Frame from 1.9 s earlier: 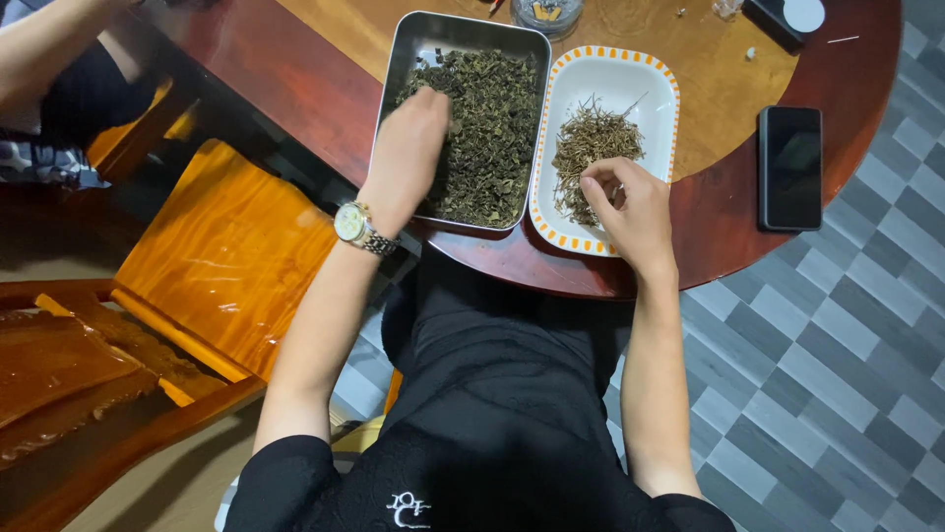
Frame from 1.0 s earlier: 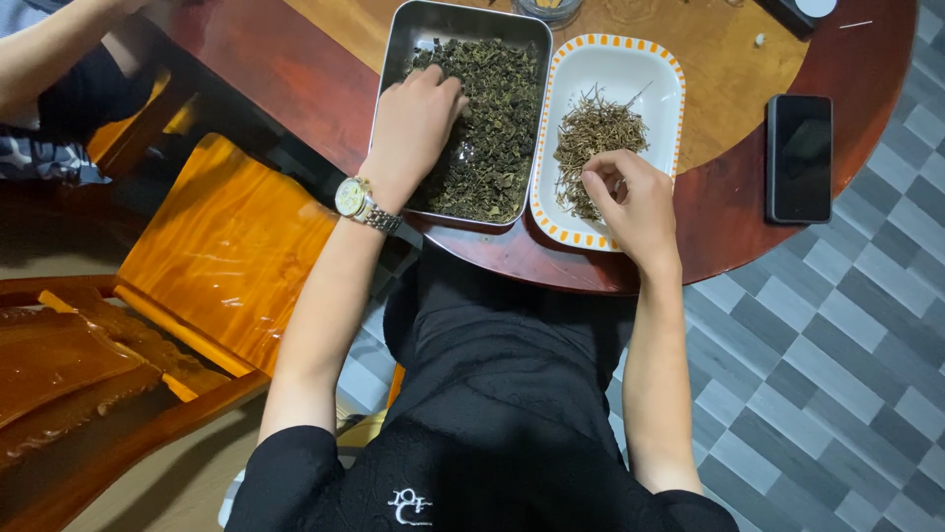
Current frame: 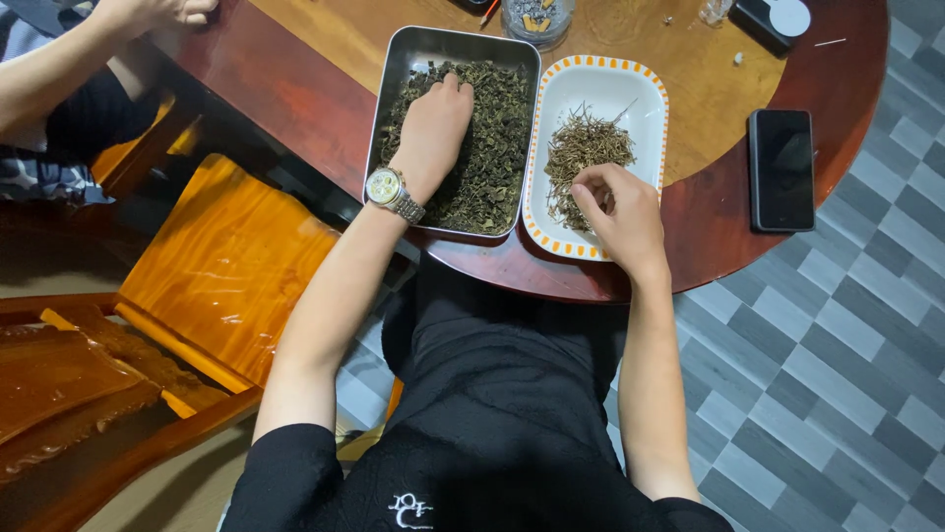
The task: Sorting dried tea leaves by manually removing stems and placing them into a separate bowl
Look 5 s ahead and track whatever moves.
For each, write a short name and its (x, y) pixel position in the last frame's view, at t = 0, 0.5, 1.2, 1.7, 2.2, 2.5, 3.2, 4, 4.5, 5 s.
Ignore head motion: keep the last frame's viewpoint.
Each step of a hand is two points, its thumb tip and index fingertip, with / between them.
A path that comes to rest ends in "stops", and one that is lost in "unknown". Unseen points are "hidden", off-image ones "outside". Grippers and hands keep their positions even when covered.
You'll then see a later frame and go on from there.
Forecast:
small dried tea sprig: hidden hidden (470, 131) (569, 179) (577, 178) hidden hidden hidden hidden hidden
small dried tea sprig: hidden hidden hidden hidden hidden hidden hidden (498, 124) (575, 182) (579, 179)
left hand: (444, 116)/(459, 105) (437, 104)/(435, 105) (475, 143)/(475, 142) (563, 180)/(562, 181) (569, 176)/(571, 178) (496, 161)/(493, 159) (439, 114)/(436, 117) (474, 146)/(495, 142) (575, 190)/(561, 181) (477, 174)/(478, 153)

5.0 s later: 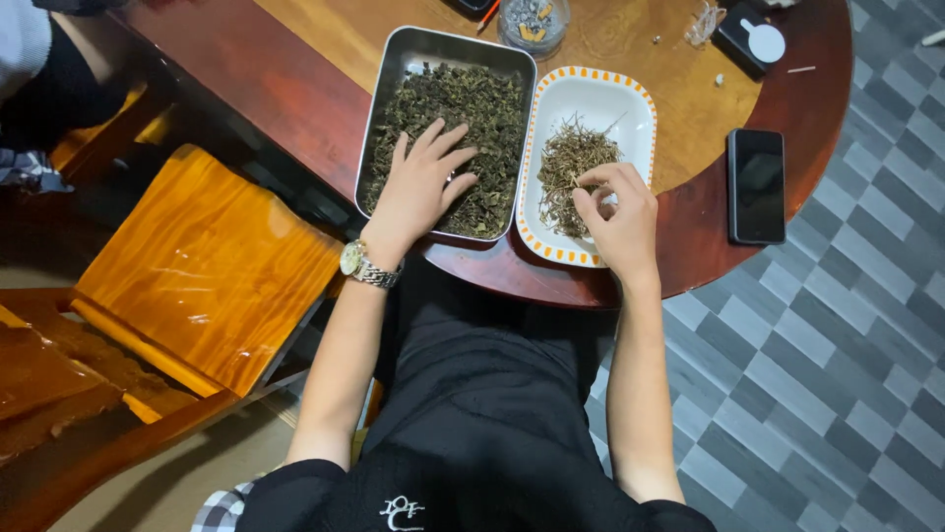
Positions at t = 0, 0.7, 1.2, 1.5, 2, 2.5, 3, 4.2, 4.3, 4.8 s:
left hand: (475, 177)/(475, 156) (463, 166)/(463, 129) (464, 156)/(456, 154) (459, 150)/(453, 143) (452, 136)/(442, 149) (455, 150)/(457, 138) (456, 147)/(456, 133) (462, 176)/(458, 174) stops

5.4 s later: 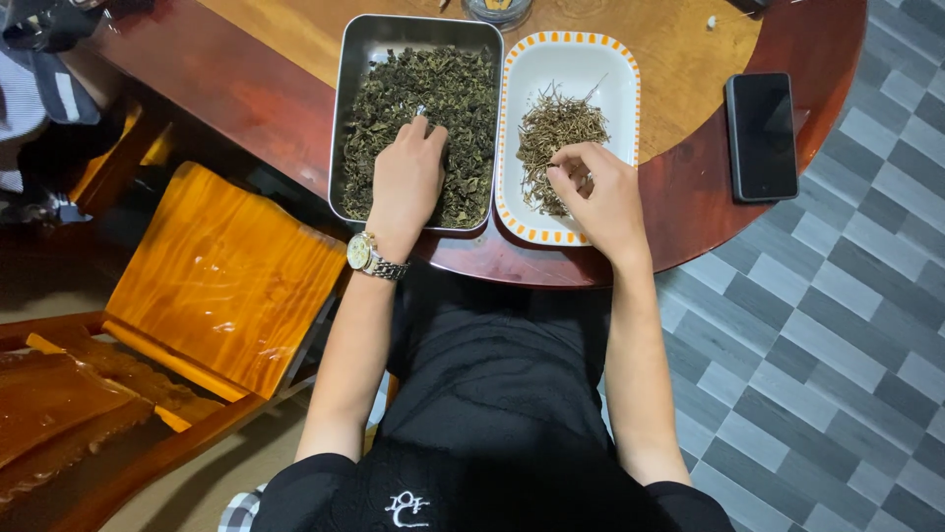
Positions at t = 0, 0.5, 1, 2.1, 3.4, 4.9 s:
small dried tea sprig: hidden hidden (450, 160) (560, 160) (564, 156) hidden
left hand: (432, 156)/(437, 152) (443, 162)/(450, 157) (446, 164)/(446, 162) (559, 164)/(551, 164) (527, 168)/(512, 170) (398, 129)/(393, 133)
right hand: (552, 166)/(555, 161) (553, 167)/(555, 161) (553, 167)/(554, 162) (567, 156)/(558, 171) (569, 156)/(570, 161) (562, 165)/(561, 170)

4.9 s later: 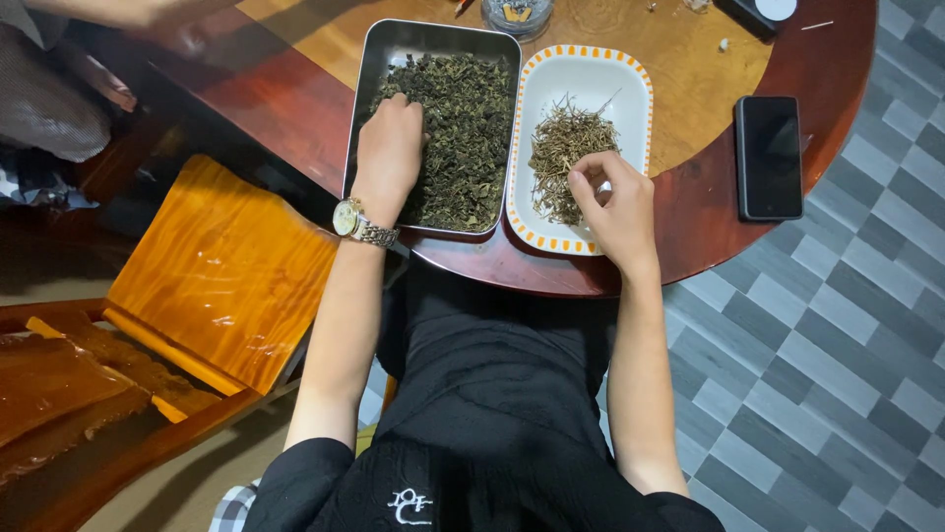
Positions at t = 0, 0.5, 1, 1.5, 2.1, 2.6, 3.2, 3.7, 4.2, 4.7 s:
small dried tea sprig: hidden hidden hidden hidden hidden hidden (498, 139) (567, 170) (572, 182) hidden
left hand: (414, 131)/(408, 134) (433, 156)/(424, 149) (424, 139)/(421, 135) (424, 124)/(429, 127) (426, 134)/(433, 131) (429, 139)/(440, 135) (498, 142)/(494, 142) (565, 170)/(563, 170) (479, 178)/(484, 171) (469, 183)/(446, 162)
right hand: (576, 174)/(574, 179) (575, 171)/(575, 172) (574, 172)/(574, 174) (574, 175)/(572, 181) (575, 174)/(572, 179) (574, 176)/(574, 180) (569, 174)/(571, 170) (573, 171)/(573, 171) (579, 168)/(574, 181) (458, 159)/(452, 137)

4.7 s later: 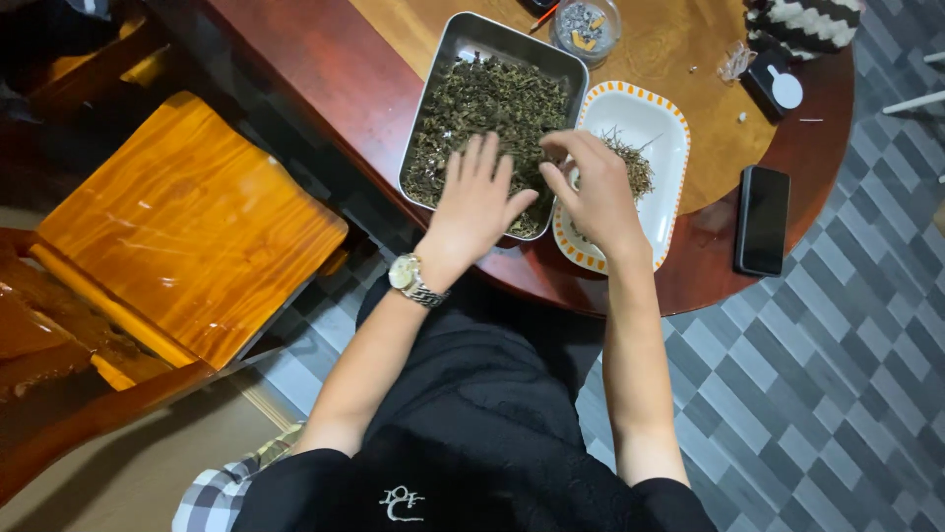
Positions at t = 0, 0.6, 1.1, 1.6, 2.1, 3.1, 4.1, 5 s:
left hand: (541, 189)/(509, 163) (558, 212)/(546, 172) (546, 216)/(552, 183) (541, 214)/(550, 182) stops
right hand: (542, 164)/(541, 142) (494, 156)/(491, 147) (484, 141)/(484, 124) (494, 138)/(483, 111) (474, 122)/(473, 119) (481, 126)/(482, 124) (470, 126)/(469, 119) (463, 124)/(478, 115)

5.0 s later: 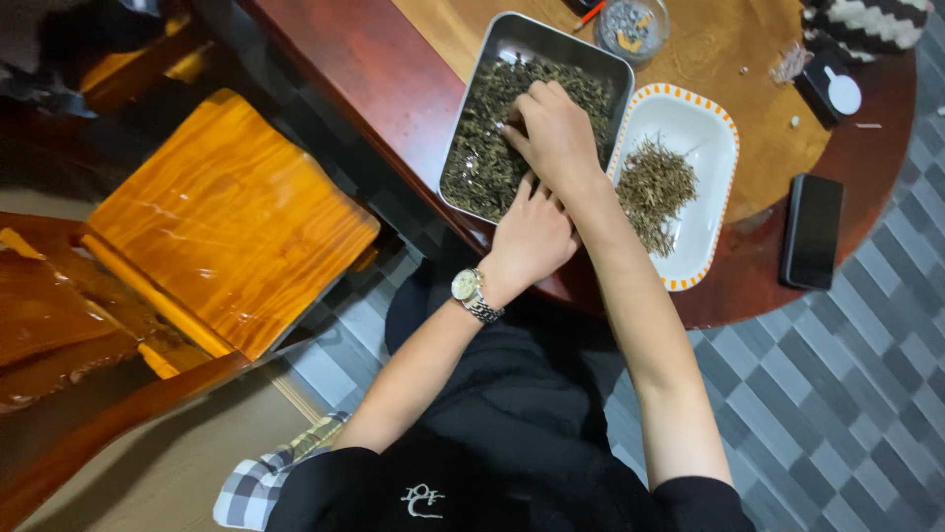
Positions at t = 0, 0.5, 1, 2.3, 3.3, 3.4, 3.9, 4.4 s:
left hand: (585, 223)/(588, 184) (582, 226)/(577, 199) (581, 227)/(583, 194) (601, 224)/(592, 186) (493, 168)/(491, 165) (499, 172)/(496, 167) (520, 176)/(518, 173) (538, 170)/(533, 173)
right hand: (504, 129)/(519, 120) (511, 125)/(522, 127) (513, 120)/(521, 130) (640, 197)/(657, 194) (648, 217)/(653, 222) stops

